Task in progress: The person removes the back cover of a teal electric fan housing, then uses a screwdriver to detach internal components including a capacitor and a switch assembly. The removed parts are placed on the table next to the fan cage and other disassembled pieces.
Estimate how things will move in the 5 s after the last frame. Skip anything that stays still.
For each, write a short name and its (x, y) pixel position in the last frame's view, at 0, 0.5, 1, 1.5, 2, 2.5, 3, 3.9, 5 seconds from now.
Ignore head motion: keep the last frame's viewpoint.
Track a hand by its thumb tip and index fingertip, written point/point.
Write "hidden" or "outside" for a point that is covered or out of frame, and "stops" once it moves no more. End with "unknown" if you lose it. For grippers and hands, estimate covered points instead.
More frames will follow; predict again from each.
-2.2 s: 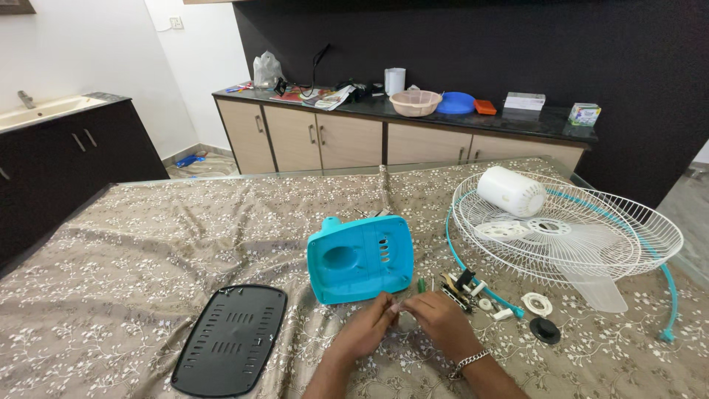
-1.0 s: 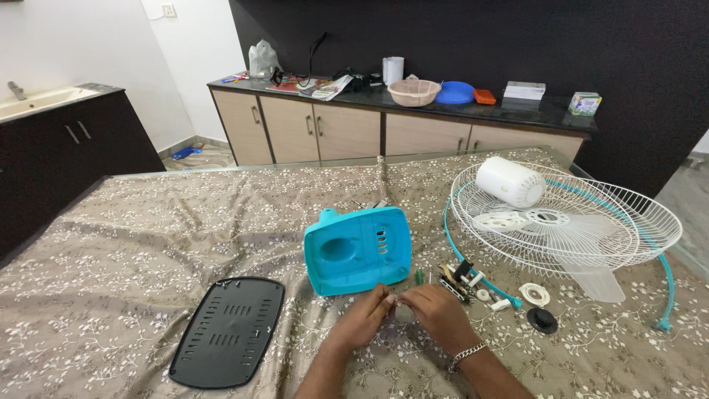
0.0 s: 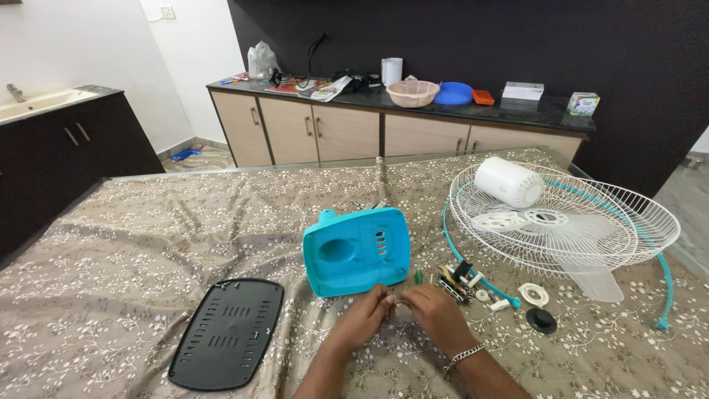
white cylindrical capacitor with wires: (403, 310) (421, 326) (403, 310) (420, 328) (401, 311) (400, 309) (400, 310) (400, 313) (424, 331)
left hand: (390, 298)/(390, 307) (389, 293)/(389, 295) (390, 298)/(390, 306) (384, 292)/(386, 298) (389, 297)/(391, 303) (386, 291)/(388, 300) (389, 297)/(387, 304) (390, 298)/(389, 303) (386, 294)/(388, 292)

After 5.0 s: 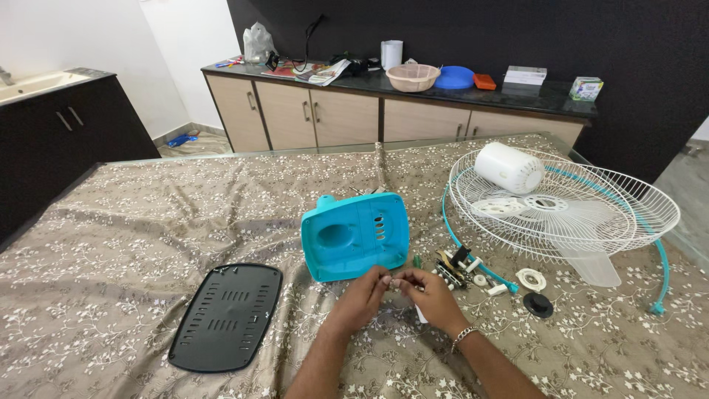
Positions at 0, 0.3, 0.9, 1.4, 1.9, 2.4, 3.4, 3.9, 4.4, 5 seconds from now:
white cylindrical capacitor with wires: (421, 315) hidden hidden hidden (409, 309) (410, 306) (397, 289) (393, 293) stops
left hand: (384, 279)/(386, 277) (383, 276)/(390, 279) (391, 289)/(396, 275) (391, 288)/(395, 286) (388, 286)/(391, 281) (387, 283)/(385, 281) (379, 272)/(390, 279) (388, 285)/(389, 284) (381, 274)/(385, 291) (387, 283)/(388, 285)
right hand: (398, 284)/(396, 283) (389, 316)/(387, 308) (387, 319)/(384, 322) (389, 325)/(384, 325) (394, 289)/(395, 278) (395, 288)/(393, 286) (403, 288)/(404, 280) (395, 291)/(399, 283) (396, 296)/(398, 288) (399, 291)/(400, 283)

